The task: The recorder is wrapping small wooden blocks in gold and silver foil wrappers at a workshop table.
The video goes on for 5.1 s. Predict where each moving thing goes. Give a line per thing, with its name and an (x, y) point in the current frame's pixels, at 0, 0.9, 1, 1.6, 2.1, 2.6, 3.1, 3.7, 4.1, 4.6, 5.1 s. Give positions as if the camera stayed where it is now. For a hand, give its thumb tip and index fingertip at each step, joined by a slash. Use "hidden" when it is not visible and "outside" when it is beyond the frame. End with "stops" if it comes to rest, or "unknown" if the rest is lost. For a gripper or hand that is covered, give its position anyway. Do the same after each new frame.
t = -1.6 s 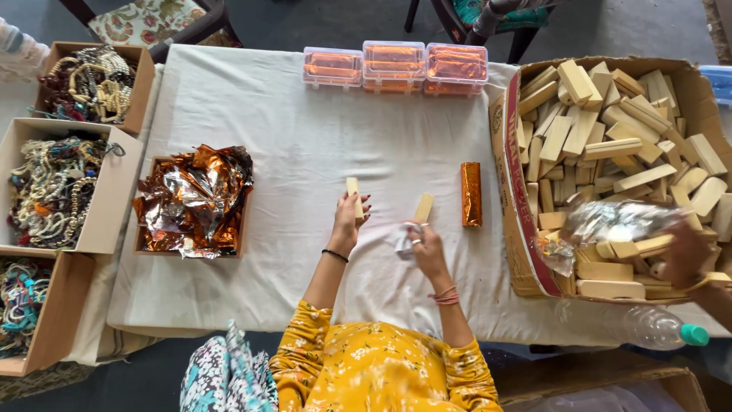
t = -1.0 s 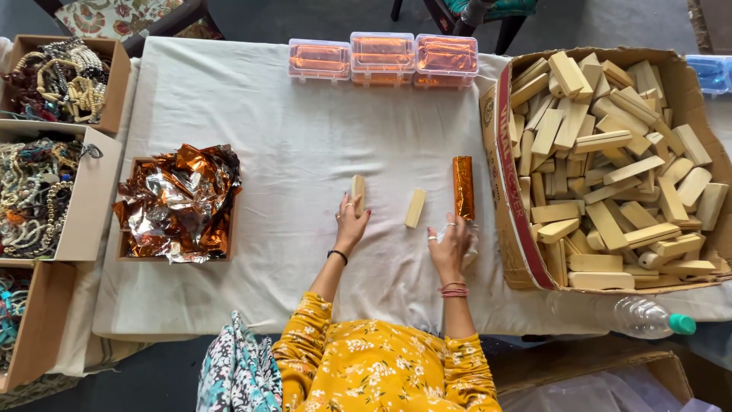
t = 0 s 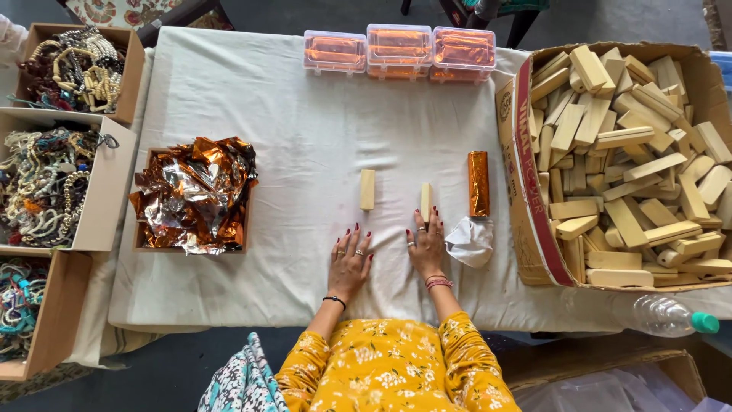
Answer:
small wooden block: (367, 189) (367, 189) (367, 189) (364, 191) (380, 203) stops
small wooden block: (426, 201) (422, 200) (420, 197) (388, 179) (398, 192) stops
gold and silver foil sheet: hidden hidden hidden hidden hidden hidden hidden hidden (199, 182) (236, 184) (240, 181)
left hand: (370, 257)/(368, 234) (395, 310)/(404, 279) (397, 314)/(408, 284) (373, 286)/(375, 278) (227, 177)/(194, 170) (204, 195)/(198, 195) (201, 176)/(205, 170) (214, 166)/(211, 170) (223, 191)/(217, 194) (275, 188)/(272, 189) (283, 199)/(277, 194)
right hand: (408, 229)/(417, 209) (406, 230)/(414, 210) (397, 224)/(412, 206) (367, 207)/(381, 189) (385, 219)/(398, 205) (384, 221)/(397, 207) (384, 220)/(397, 206) (383, 222)/(396, 207) (383, 221)/(397, 206) (384, 220)/(397, 205) (279, 187)/(292, 161)

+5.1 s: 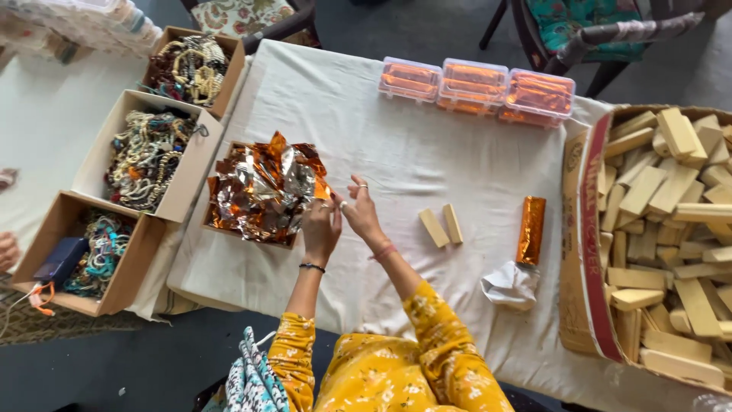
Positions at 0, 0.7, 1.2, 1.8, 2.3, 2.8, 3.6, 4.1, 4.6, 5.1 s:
small wooden block: (433, 228) (433, 228) (433, 228) (433, 228) (433, 228) (433, 228) (433, 228) (433, 228) (433, 228) (448, 215)
small wooden block: (453, 224) (453, 224) (453, 224) (453, 224) (453, 224) (453, 224) (460, 211) (479, 233) (482, 234) (494, 254)
gold and silver foil sheet: (303, 185) (304, 196) (391, 214) (402, 232) (408, 254) (401, 251) (397, 219) (409, 213) (397, 208) (399, 213)
left hand: (337, 208)/(333, 202) (289, 196)/(289, 200) (286, 206)/(289, 197) (401, 246)/(402, 240) (409, 237)/(408, 239) (415, 251)/(412, 247) (422, 281)/(415, 222) (427, 240)/(414, 215) (414, 249)/(412, 205) (406, 247)/(411, 210)
right hand: (336, 197)/(352, 174) (333, 200)/(332, 198) (436, 219)/(430, 216) (429, 257)/(427, 254) (440, 259)/(433, 254) (439, 248)/(434, 245) (439, 237)/(451, 205) (466, 248)/(473, 227) (471, 249)/(481, 229) (439, 235)/(452, 208)

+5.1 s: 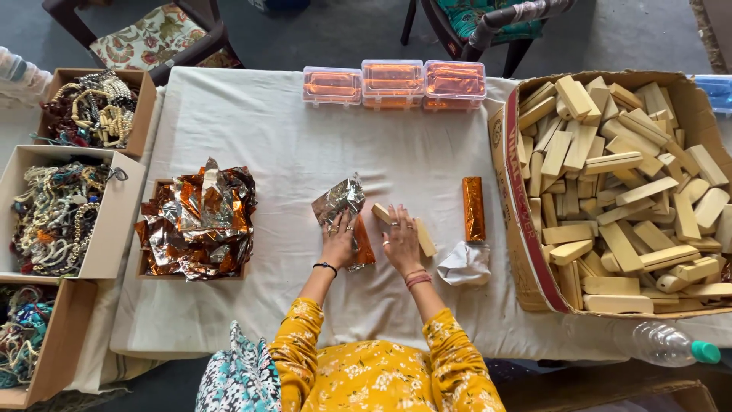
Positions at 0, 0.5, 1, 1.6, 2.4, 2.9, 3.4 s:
small wooden block: (384, 215) (406, 218) (452, 223) (438, 233) (433, 231) (434, 219) (386, 202)
small wooden block: (424, 238) (424, 238) (424, 238) (426, 238) (424, 235) (424, 218) (379, 201)
gold and silver foil sheet: (344, 220) (346, 220) (344, 212) (350, 214) (351, 208) (373, 210) (380, 209)
left hand: (358, 251)/(355, 214) (351, 245)/(357, 213) (366, 250)/(365, 210) (370, 251)/(368, 218) (381, 251)/(381, 222) (393, 257)/(396, 221) (393, 260)/(388, 230)
right hand: (385, 234)/(392, 205) (410, 227)/(411, 208) (442, 224)/(453, 224) (433, 235)/(444, 230) (426, 245)/(441, 225) (426, 229)/(442, 218) (390, 217)/(391, 198)

